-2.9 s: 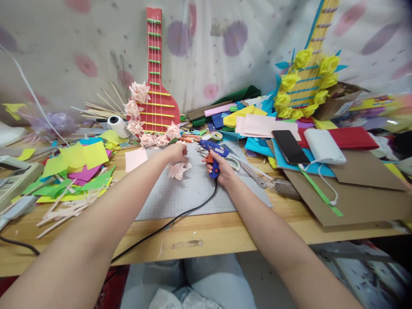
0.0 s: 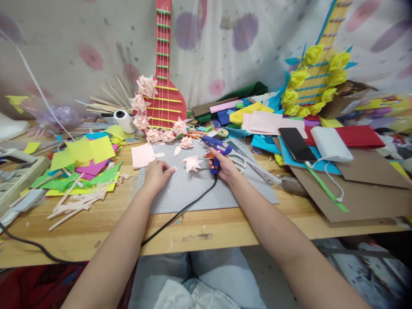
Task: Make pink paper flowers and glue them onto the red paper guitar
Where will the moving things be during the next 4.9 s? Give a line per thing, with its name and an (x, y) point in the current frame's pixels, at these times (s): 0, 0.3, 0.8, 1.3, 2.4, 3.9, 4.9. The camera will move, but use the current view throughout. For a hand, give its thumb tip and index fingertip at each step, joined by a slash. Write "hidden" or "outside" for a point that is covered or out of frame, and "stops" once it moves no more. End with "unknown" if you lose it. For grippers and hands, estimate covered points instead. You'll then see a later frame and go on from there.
blue hot glue gun: (217, 148) (212, 150) (213, 152) (214, 149) (201, 158) stops
pink paper petal: (172, 169) (170, 165) (166, 163) (166, 163) (171, 163) (175, 163) (176, 163)
left hand: (174, 169)/(169, 172) (173, 165)/(166, 159) (169, 162)/(161, 161) (170, 165)/(163, 155) (174, 161)/(166, 157) (178, 163)/(166, 157) (177, 164)/(165, 158)
right hand: (210, 147)/(209, 154) (205, 154)/(203, 160) (205, 152)/(207, 156) (205, 145)/(206, 150) (195, 164)/(200, 171) (194, 166)/(195, 166) (194, 166)/(196, 169)

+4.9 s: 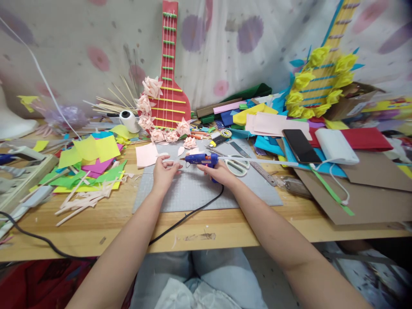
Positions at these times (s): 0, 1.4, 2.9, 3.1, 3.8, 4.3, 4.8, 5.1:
blue hot glue gun: (203, 160) (216, 150) (225, 147) stops
pink paper petal: (180, 163) (175, 163) (191, 152) (191, 152) hidden hidden hidden hidden
left hand: (181, 163)/(169, 157) (178, 162)/(169, 158) (189, 152)/(191, 154) (188, 154)/(191, 155) (181, 165)/(196, 146) (181, 163)/(191, 141) (177, 152)/(171, 136) (187, 157)/(179, 142)
right hand: (197, 165)/(199, 168) (208, 153)/(209, 162) (220, 145)/(217, 154) stops

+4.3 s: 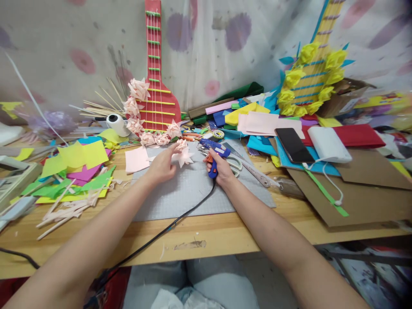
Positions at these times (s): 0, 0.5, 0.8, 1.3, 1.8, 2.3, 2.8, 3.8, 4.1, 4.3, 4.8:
blue hot glue gun: (215, 150) (215, 150) (215, 150) (215, 151) (215, 151) (205, 155) (203, 157) (192, 164) stops
pink paper petal: (170, 155) (170, 155) (170, 155) (170, 155) (170, 155) (159, 170) (158, 170) (163, 166) stops
left hand: (171, 167)/(181, 144) (167, 156)/(160, 139) (177, 160)/(170, 145) (182, 157)/(167, 147) (151, 152)/(151, 152) (161, 169)/(157, 167) (162, 170)/(159, 164) (162, 163)/(159, 163) stops
right hand: (209, 148)/(208, 156) (209, 148)/(208, 157) (209, 148)/(208, 157) (209, 148)/(207, 158) (207, 149)/(206, 158) (198, 157)/(199, 164) (196, 160)/(197, 167) (185, 172)/(186, 171) (185, 172)/(185, 169) (185, 171)/(185, 169) (185, 170)/(187, 172)

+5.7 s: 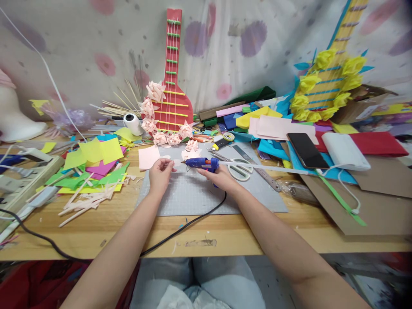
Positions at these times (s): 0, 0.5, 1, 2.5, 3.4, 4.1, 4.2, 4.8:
blue hot glue gun: (204, 163) (202, 163) (203, 162) (223, 151) stops
pink paper petal: (177, 164) (177, 164) (176, 163) (183, 152) (186, 154) hidden hidden hidden
left hand: (174, 161)/(171, 162) (175, 162)/(172, 162) (176, 162)/(173, 162) (183, 153)/(179, 154) (188, 156)/(181, 151) (184, 144)/(178, 145) (182, 142)/(179, 141) (179, 160)/(189, 150)
right hand: (198, 170)/(197, 169) (195, 170)/(195, 168) (196, 168)/(198, 174) (219, 151)/(216, 160) stops

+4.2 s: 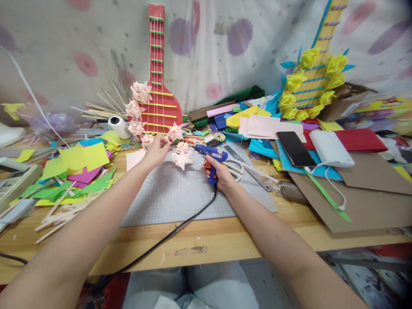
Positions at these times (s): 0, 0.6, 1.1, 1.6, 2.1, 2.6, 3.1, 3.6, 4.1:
left hand: (170, 146)/(168, 144) (168, 164)/(179, 153) (170, 167)/(182, 151) (172, 167)/(182, 148) (170, 165)/(180, 145) (164, 154)/(164, 136) (157, 160)/(150, 158) (154, 161)/(150, 161) (154, 158)/(150, 162)

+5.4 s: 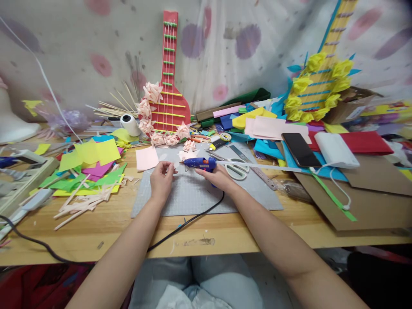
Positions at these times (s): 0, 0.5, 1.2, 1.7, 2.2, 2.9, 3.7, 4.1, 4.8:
blue hot glue gun: (202, 163) (201, 163) (203, 161) (199, 164) (198, 164) (208, 158) (223, 151) stops
pink paper petal: (176, 167) (176, 166) (176, 166) (176, 166) (176, 166) (176, 164) (174, 163) (176, 156) (180, 157)
left hand: (174, 164)/(172, 166) (174, 165)/(173, 166) (174, 165)/(174, 166) (173, 164)/(174, 165) (173, 164)/(174, 164) (173, 164)/(171, 163) (173, 162)/(169, 163) (177, 156)/(172, 155) (179, 158)/(177, 158)
right hand: (196, 171)/(196, 168) (195, 169)/(195, 168) (196, 167)/(197, 172) (193, 171)/(193, 171) (192, 172)/(191, 169) (200, 163)/(203, 170) (217, 152)/(214, 160) stops

